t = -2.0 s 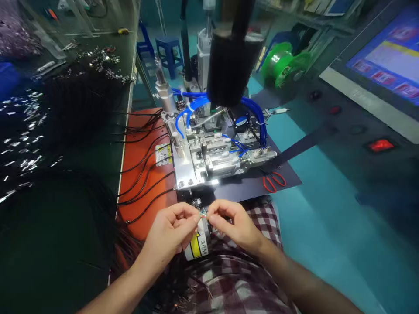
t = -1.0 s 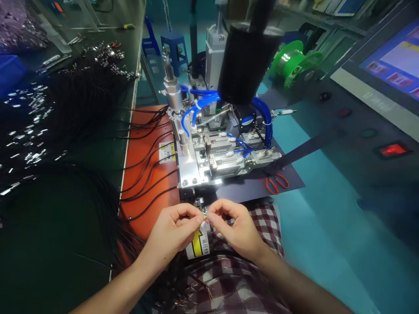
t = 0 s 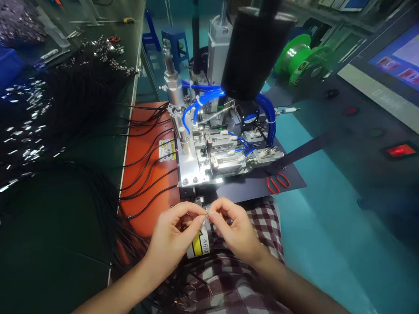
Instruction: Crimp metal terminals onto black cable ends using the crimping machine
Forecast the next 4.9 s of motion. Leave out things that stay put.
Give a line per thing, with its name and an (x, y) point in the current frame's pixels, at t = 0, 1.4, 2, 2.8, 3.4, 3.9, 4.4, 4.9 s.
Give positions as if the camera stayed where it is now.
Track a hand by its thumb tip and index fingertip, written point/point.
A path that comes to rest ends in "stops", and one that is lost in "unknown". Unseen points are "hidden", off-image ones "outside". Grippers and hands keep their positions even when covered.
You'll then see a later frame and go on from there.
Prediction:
black cable with colored wire ends: (206, 215) (201, 199) stops
left hand: (207, 218)/(208, 217) (188, 208)/(200, 200) stops
right hand: (210, 212)/(211, 220) (203, 195)/(208, 204) (203, 196)/(208, 204) (204, 196)/(210, 206) (203, 195)/(207, 202) (203, 195)/(210, 206) (204, 195)/(208, 203) (205, 196)/(207, 201)

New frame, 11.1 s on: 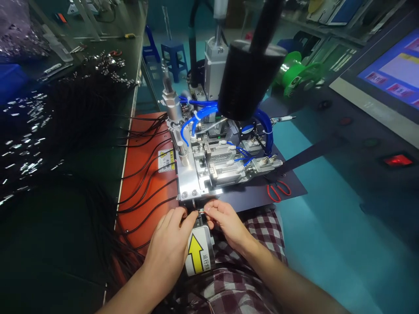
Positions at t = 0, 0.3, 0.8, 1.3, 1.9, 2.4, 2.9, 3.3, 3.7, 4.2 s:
black cable with colored wire ends: hidden hidden hidden hidden hidden hidden (202, 262) (211, 234) stops
left hand: (184, 229)/(196, 213) (186, 228)/(200, 214) (188, 227)/(200, 215) (176, 235)/(190, 218) (169, 246)/(172, 222) (169, 226)/(171, 207) (177, 268)/(189, 272) (205, 243)/(212, 235) (209, 236)/(214, 245) (208, 235)/(211, 245)
right hand: (204, 206)/(208, 213) (203, 204)/(207, 213) (204, 204)/(207, 214) (202, 208)/(205, 216) (214, 200)/(208, 212) (231, 204)/(228, 213) (228, 218)/(225, 231) (221, 235)/(223, 247) (225, 226)/(221, 237) (215, 229)/(219, 241)

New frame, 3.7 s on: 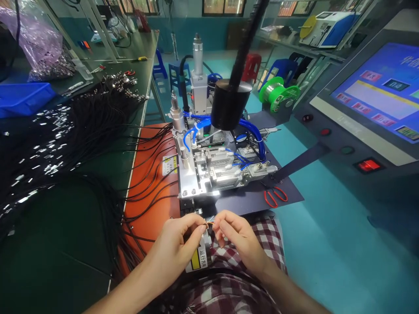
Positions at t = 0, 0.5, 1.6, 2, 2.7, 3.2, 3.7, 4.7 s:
black cable with colored wire ends: (208, 224) (206, 225) (204, 225) (204, 226) (202, 223) (202, 226) (203, 232) (202, 226)
left hand: (205, 229)/(210, 238) (205, 228)/(208, 238) (205, 226)/(203, 236) (208, 226)/(203, 236) (204, 225)/(201, 230) (204, 224)/(202, 229) (206, 235)/(205, 238) (202, 223)/(202, 229)
right hand: (219, 219)/(216, 231) (211, 222)/(214, 235) (213, 220)/(212, 230) (212, 224)/(211, 229) (202, 227)/(205, 232) (199, 230)/(205, 238) (202, 231)/(202, 235) (198, 233)/(203, 244)

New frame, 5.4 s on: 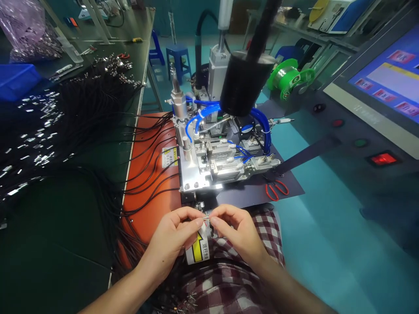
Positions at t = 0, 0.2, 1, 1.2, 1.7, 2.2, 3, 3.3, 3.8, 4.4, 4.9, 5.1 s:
black cable with colored wire ends: (206, 218) (205, 218) (207, 221) (207, 223) (207, 226) (209, 231) (210, 231) (209, 230) (205, 222) (207, 224) (204, 222) (204, 221)
left hand: (206, 218)/(206, 222) (206, 218)/(205, 223) (207, 220)/(204, 227) (208, 222)/(206, 229) (207, 224)/(207, 230) (211, 230)/(206, 229) (210, 231)/(206, 231) (208, 228)/(206, 233) (206, 220)/(204, 227) stops
right hand: (211, 218)/(210, 223) (208, 221)/(210, 227) (209, 221)/(212, 225) (209, 220)/(212, 226) (210, 220)/(214, 227) (209, 226)/(212, 232) (210, 221)/(212, 229) (210, 220)/(216, 228) (209, 222)/(213, 228) (209, 222)/(211, 225) stops

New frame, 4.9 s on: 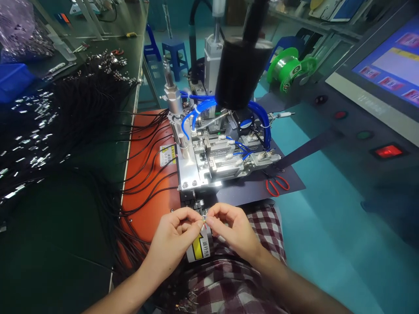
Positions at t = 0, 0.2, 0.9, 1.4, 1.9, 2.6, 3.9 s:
black cable with colored wire ends: (204, 221) (203, 219) (202, 211) (202, 202) stops
left hand: (207, 221)/(203, 228) (206, 221)/(205, 227) (199, 214)/(202, 212) (190, 210)/(202, 203) (188, 213)/(200, 203) stops
right hand: (205, 218)/(209, 222) (204, 216)/(209, 223) (205, 207)/(209, 214) (204, 199)/(207, 205) (205, 199)/(208, 204) (205, 198)/(208, 206) (208, 198)/(207, 204)

